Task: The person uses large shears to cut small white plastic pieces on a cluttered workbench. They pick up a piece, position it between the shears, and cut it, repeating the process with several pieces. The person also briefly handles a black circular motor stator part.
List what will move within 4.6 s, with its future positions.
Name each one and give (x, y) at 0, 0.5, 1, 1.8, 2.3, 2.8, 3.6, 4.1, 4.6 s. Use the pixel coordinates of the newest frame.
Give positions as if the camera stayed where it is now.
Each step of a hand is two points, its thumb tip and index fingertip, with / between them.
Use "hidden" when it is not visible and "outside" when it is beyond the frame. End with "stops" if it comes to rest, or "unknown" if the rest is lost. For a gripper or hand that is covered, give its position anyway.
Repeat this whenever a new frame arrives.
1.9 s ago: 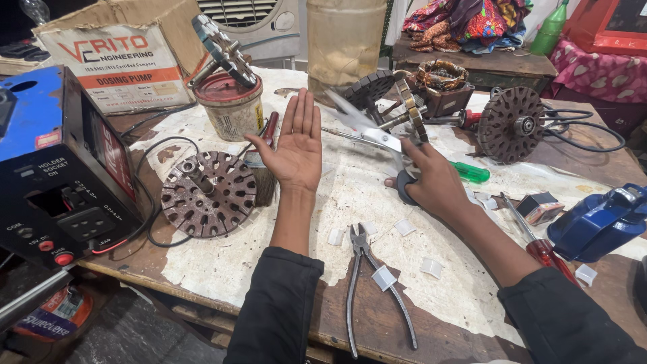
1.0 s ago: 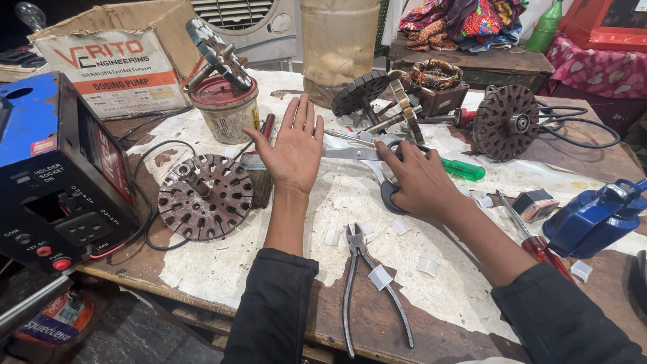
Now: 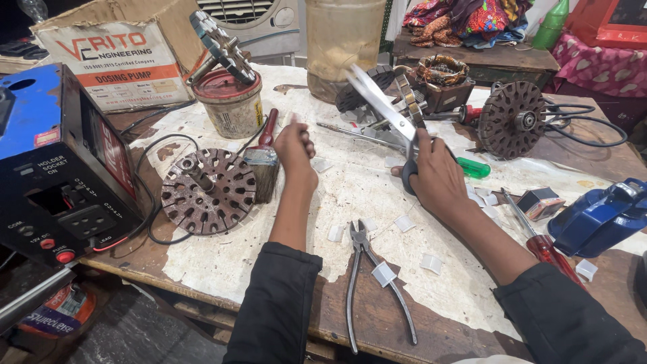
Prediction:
large black-handled shears: (402, 125) (409, 121) (410, 120) (400, 124) (476, 105) (465, 111) (509, 96) (515, 97) (451, 110)
metal cutting pliers: (367, 261) (367, 261) (367, 261) (367, 261) (367, 261) (367, 261) (361, 267) (380, 280) (385, 267)
left hand: (294, 115)/(306, 128) (343, 157)/(316, 136) (343, 160)/(324, 160) (348, 147)/(347, 141) (401, 225)/(410, 159) (382, 184)/(380, 175) (437, 187)/(441, 166) (459, 197)/(461, 188) (414, 152)/(409, 142)
right hand: (394, 168)/(422, 130) (390, 167)/(437, 122) (398, 164)/(430, 120) (398, 165)/(421, 124) (434, 130)/(471, 112) (426, 134)/(466, 111) (480, 98)/(508, 77) (477, 103)/(502, 88) (409, 136)/(449, 113)

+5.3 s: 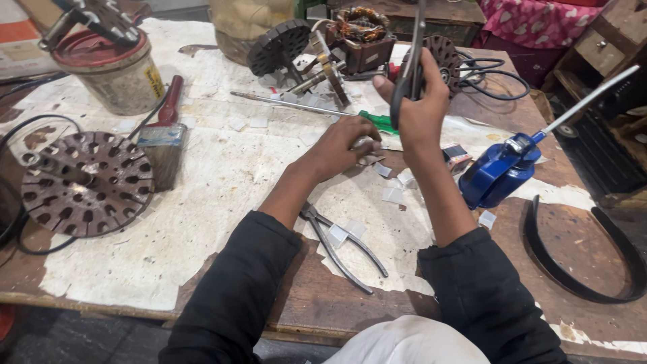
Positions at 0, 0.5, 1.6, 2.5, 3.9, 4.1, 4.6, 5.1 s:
large black-handled shears: (414, 56) (375, 64) (389, 78) (365, 81) (383, 89) (381, 90) (375, 91) (375, 91)
left hand: (375, 155)/(379, 141) (361, 153)/(364, 139) (331, 115)/(328, 111) (318, 110)/(310, 109) (329, 128)/(312, 116) (317, 128)/(310, 114) (318, 130)/(311, 127) (332, 121)/(325, 119)
right hand: (373, 77)/(398, 59) (359, 122)/(388, 72) (377, 131)/(402, 94) (343, 129)/(377, 90) (364, 138)/(405, 107) (375, 127)/(401, 104) (337, 140)/(336, 124) (347, 130)/(344, 123)

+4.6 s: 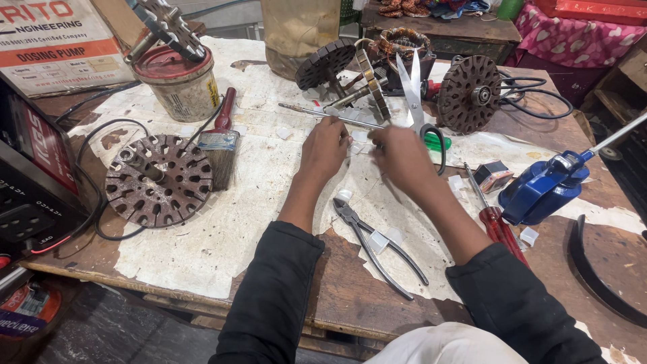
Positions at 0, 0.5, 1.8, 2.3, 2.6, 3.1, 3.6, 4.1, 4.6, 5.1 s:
black stator with white slot liners: (371, 85) (371, 85) (371, 85) (371, 85) (371, 85) (368, 83) (355, 89) (330, 105) (337, 112) (353, 120)
small white plastic piece: hidden hidden hidden hidden hidden hidden (388, 128) (373, 135) (360, 111) (372, 110)
left hand: (350, 142)/(343, 138) (365, 133)/(359, 131) (350, 126)/(350, 123) (346, 137)/(342, 138) (351, 127)/(347, 126) (378, 104)/(361, 108) (347, 102)/(343, 109) (300, 104)/(302, 107) (302, 106)/(313, 97) (323, 106)/(333, 99)
right hand: (369, 152)/(369, 137) (379, 143)/(377, 136) (374, 140)/(378, 133) (367, 159)/(359, 142) (354, 165)/(355, 160) (396, 128)/(397, 115) (394, 126)/(393, 124) (375, 132)/(372, 123) (360, 121)/(362, 101) (367, 115)/(372, 103)

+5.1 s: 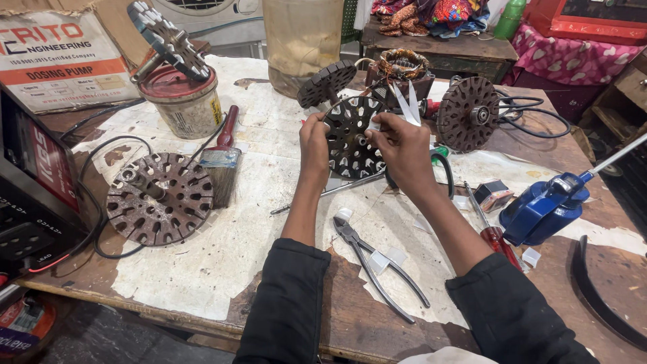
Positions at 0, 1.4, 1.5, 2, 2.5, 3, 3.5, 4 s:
black stator with white slot liners: (354, 136) (373, 141) (373, 142) (374, 142) (372, 141) stops
left hand: (324, 122)/(334, 115) (357, 118)/(365, 129) (358, 118)/(365, 129) (358, 120)/(368, 129) (356, 120)/(364, 128) (355, 119)/(363, 129) (369, 130)/(362, 113) (360, 124)/(351, 117)
right hand: (368, 132)/(372, 120) (374, 130)/(381, 126) (374, 129)/(380, 125) (374, 135)/(380, 130) (367, 133)/(381, 115) (367, 131)/(384, 104) (373, 136)/(378, 99) (362, 159)/(400, 101)

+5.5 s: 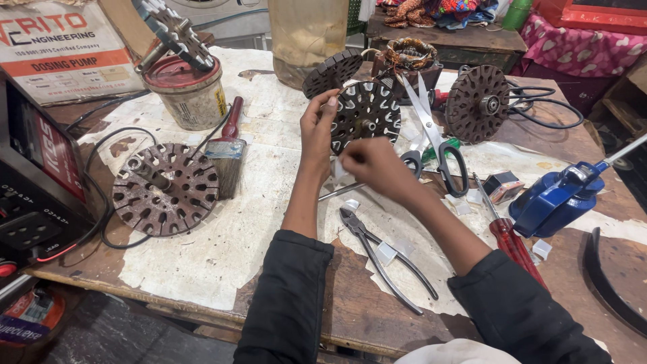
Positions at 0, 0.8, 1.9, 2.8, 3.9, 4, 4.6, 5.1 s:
large black-handled shears: (429, 125) (429, 125) (428, 127) (422, 115) (364, 119) (365, 119) stops
small white plastic piece: (340, 167) (371, 118) (337, 99) (338, 96) (332, 91) (333, 90) (345, 91) (346, 91)
left hand: (335, 98)/(340, 91) (356, 109)/(358, 114) (341, 101)/(342, 93) (333, 96)/(333, 88) (326, 103)/(326, 96) (327, 103)/(327, 97) (339, 105)/(337, 97) (338, 106)/(338, 98)
right hand: (346, 160)/(344, 161) (380, 117)/(379, 113) (410, 171)/(446, 142) (415, 138)/(421, 132) (343, 175)/(382, 122) (343, 175)/(381, 122) (347, 174)/(386, 118) (349, 174)/(386, 117)

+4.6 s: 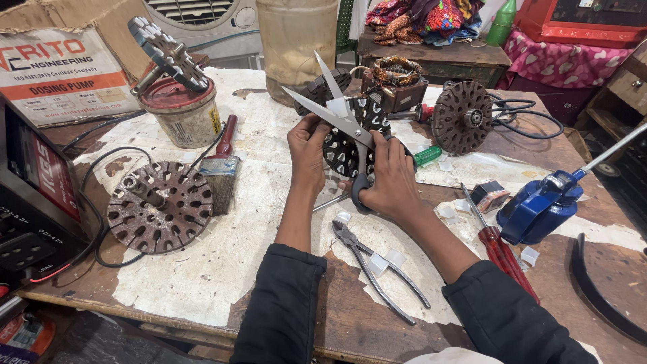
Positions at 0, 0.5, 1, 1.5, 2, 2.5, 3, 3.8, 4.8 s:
small white plastic piece: (337, 107) (338, 107) (336, 107) (330, 108) (334, 108) (331, 106) (329, 105) (322, 108) (328, 109)
left hand: (331, 120)/(329, 112) (330, 121)/(329, 114) (329, 121)/(328, 114) (326, 119)/(326, 111) (328, 118)/(327, 113) (326, 116)/(331, 109) (324, 115)/(330, 106) (318, 118)/(321, 109) (322, 117)/(315, 109)
right hand: (341, 187)/(376, 132) (343, 187)/(377, 131) (371, 184)/(377, 136) (373, 182)/(371, 137) (337, 191)/(373, 132) stops

